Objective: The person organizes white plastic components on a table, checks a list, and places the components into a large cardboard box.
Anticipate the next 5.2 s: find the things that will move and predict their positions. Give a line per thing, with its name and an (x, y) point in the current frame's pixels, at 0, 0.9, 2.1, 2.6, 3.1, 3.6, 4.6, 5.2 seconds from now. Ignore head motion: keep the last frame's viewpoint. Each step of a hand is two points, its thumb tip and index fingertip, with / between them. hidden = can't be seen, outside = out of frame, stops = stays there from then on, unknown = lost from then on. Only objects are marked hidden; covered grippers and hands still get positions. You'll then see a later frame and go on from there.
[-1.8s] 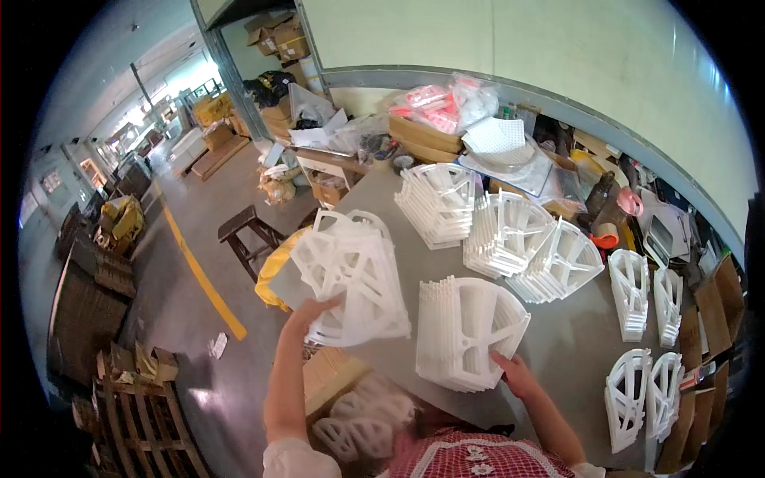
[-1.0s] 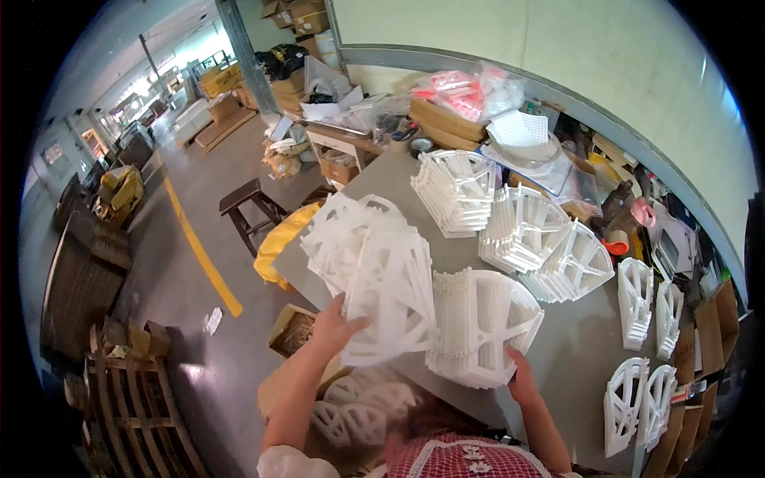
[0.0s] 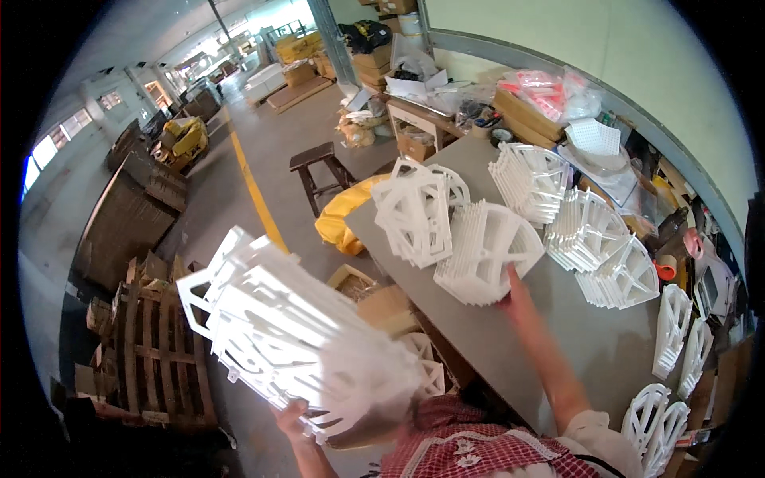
bundle of white plastic frames: (299, 335) (580, 382) (570, 396) (568, 394) (567, 391) (568, 389) (576, 368) (581, 360)
left hand: (302, 401)/(283, 375) (517, 324)/(557, 313) (552, 347)/(550, 341) (550, 350)/(545, 346) (537, 319)/(534, 325) (529, 375)/(533, 372) (353, 278)/(349, 259) (459, 218)/(445, 216)
right hand: (512, 265)/(495, 269) (589, 395)/(586, 369) (555, 368)/(559, 363) (567, 356)/(580, 333) (561, 358)/(576, 334) (564, 359)/(576, 332) (584, 346)/(596, 316) (582, 340)/(598, 312)

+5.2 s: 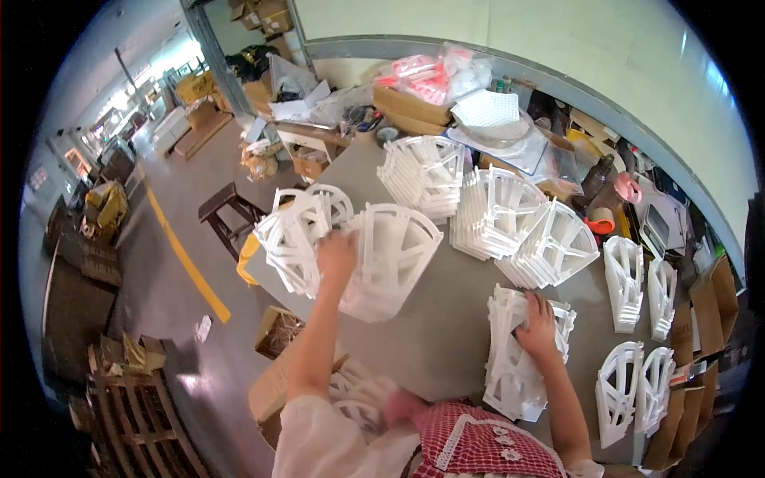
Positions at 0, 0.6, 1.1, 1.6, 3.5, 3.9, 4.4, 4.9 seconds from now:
neat stack of white plastic frames: (388, 259) (388, 259) (388, 259) hidden (346, 209) stops
bundle of white plastic frames: (299, 237) (303, 238) (239, 261) (379, 299) (609, 401) (563, 362) (539, 348) (532, 347)
left hand: (353, 237)/(339, 239) (279, 243)/(279, 240) (213, 290)/(218, 273) (327, 332)/(360, 298) (358, 246)/(356, 208) (394, 250)/(392, 212) (508, 324)/(503, 315) (499, 318)/(500, 318)
right hand: (522, 326)/(531, 293) (531, 328)/(541, 299) (519, 355)/(518, 338) (463, 327)/(439, 302) (591, 368)/(581, 341) (595, 375)/(581, 368) (567, 365)/(563, 355) (514, 330)/(526, 326)

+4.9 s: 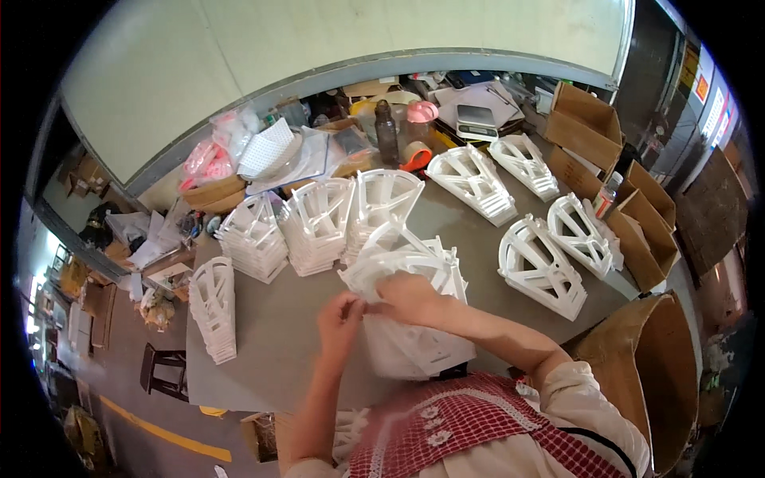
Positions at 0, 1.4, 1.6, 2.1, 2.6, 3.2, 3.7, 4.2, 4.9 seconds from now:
bundle of white plastic frames: (409, 305) (416, 309) (413, 309) (412, 309) (412, 307) (399, 310) (349, 336) (392, 317) (386, 320)
white fan-shaped plastic frame: hidden hidden hidden hidden hidden hidden hidden (383, 321) (283, 356)
left hand: (359, 305)/(360, 304) (352, 335)/(348, 324) (240, 382)/(234, 371) (228, 436)/(225, 433) (237, 383)/(231, 374) (349, 315)/(369, 312) (308, 343)/(327, 336) (354, 323)/(357, 318) (256, 365)/(258, 359)
right hand: (377, 305)/(389, 293) (390, 332)/(388, 302) (390, 326)/(388, 299) (458, 257)/(448, 247) (457, 290)/(462, 285) (443, 288)/(452, 280) (390, 316)/(399, 309) (437, 291)/(436, 290) (402, 297)/(412, 287)

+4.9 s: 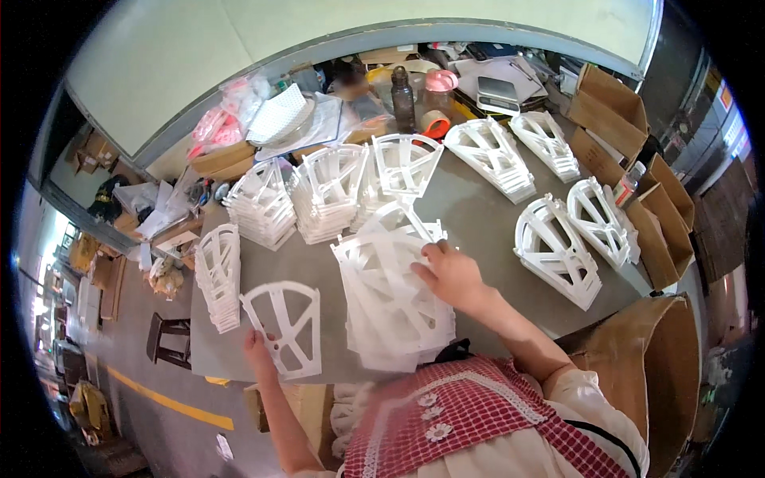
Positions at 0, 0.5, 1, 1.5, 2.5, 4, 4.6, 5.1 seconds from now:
bundle of white plastic frames: (394, 293) (399, 290) (411, 289) (387, 304) (373, 304) (355, 317) (357, 328) (359, 345)
white fan-shaped plastic frame: hidden hidden (513, 256) (490, 279) (460, 276) (466, 276) stops
left hand: (259, 334)/(262, 328) (318, 301)/(299, 280) (400, 304)/(393, 284) (347, 321)/(344, 307) (313, 311)/(309, 296) (306, 309)/(308, 302) (305, 312)/(311, 314) (302, 338)/(311, 335)
right hand: (413, 270)/(424, 259) (373, 322)/(398, 311) (537, 290)/(541, 282) (519, 282)/(521, 278) (483, 277)/(487, 275) (499, 290)/(505, 285) (440, 323)/(448, 326) (424, 324)/(426, 320)

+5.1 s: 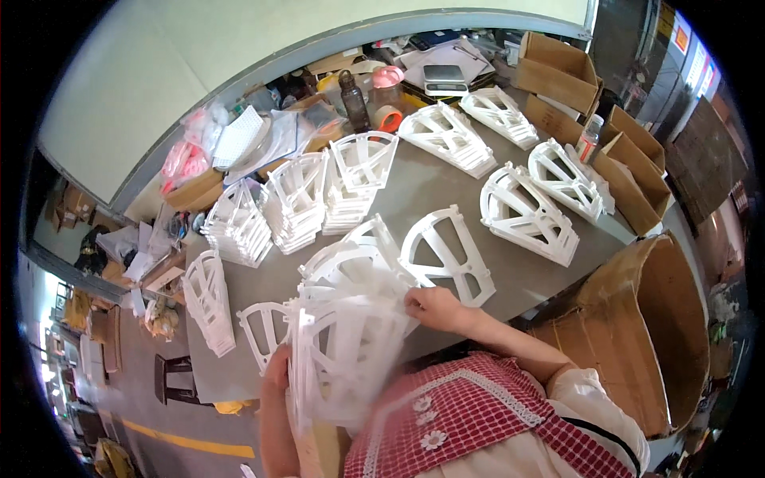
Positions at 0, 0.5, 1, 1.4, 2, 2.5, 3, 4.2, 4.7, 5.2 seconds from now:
bundle of white plastic frames: (349, 341) (309, 348) (334, 296) (335, 296) (305, 302) stops
white fan-shaped plastic frame: hidden hidden hidden (333, 292) (259, 293) (272, 338) (281, 334) (268, 337) (268, 337) hidden
white fan-shaped plastic frame: hidden hidden hidden hidden hidden hidden hidden (316, 296) (318, 304) (274, 334)
left hand: (296, 345)/(304, 342) (260, 359)/(267, 351) (289, 297)/(300, 296) (307, 304)/(289, 306) (314, 333)/(300, 310) (260, 365)/(253, 358) (276, 369)/(262, 357) (310, 325)/(309, 330) (303, 342)/(302, 345) (263, 362)/(265, 367)
right hand: (408, 309)/(411, 306) (420, 305)/(430, 303) (409, 290)/(410, 282) (379, 286)/(389, 280) (314, 331)/(290, 312) (350, 257)/(343, 261) (382, 252)/(376, 246) (372, 278)/(361, 267) (394, 255)/(385, 242) (421, 256)/(412, 250)

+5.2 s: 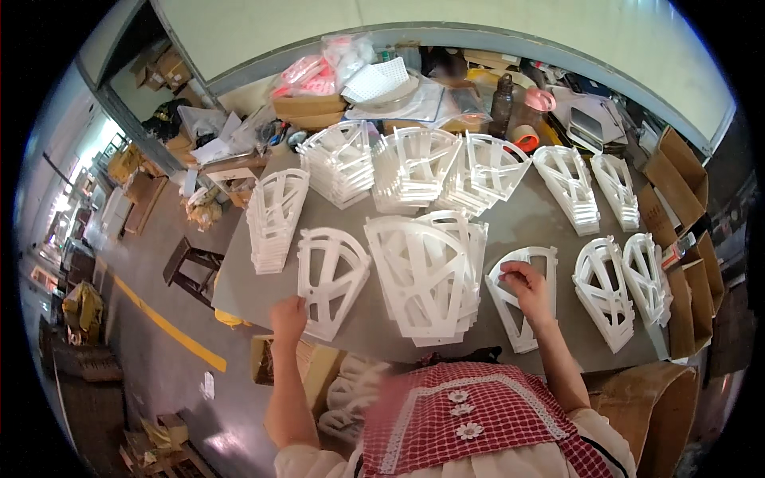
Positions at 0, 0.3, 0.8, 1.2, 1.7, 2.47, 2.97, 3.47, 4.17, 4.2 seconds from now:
bundle of white plastic frames: (427, 277) (427, 277) (427, 277) (427, 277) (437, 273) (438, 285) (434, 274) (437, 275) (432, 261) (432, 261)
white fan-shaped plastic frame: hidden hidden (419, 271) (430, 238) (517, 288) (542, 285) hidden hidden hidden hidden
white fan-shaped plastic frame: hidden hidden hidden hidden (433, 261) (462, 246) (517, 285) (523, 289) (531, 289) (531, 289)
white fan-shaped plastic frame: hidden hidden hidden hidden hidden hidden (432, 266) (430, 266) (452, 254) (444, 259)
left hand: (302, 300)/(300, 305) (304, 299)/(299, 303) (388, 279)/(372, 285) (426, 265)/(429, 273) (388, 255)/(383, 236) (403, 238)/(404, 240) (400, 259)/(392, 236) (398, 254)/(388, 247) (411, 262)/(414, 249) (412, 266)/(413, 251)
right hand: (509, 279)/(504, 270) (506, 281)/(502, 271) (467, 283)/(464, 268) (440, 304)/(447, 268) (539, 298)/(538, 293) (502, 292)/(500, 293) (540, 314)/(545, 307) (527, 310)/(531, 296) (472, 326)/(461, 258) (447, 335)/(448, 257)

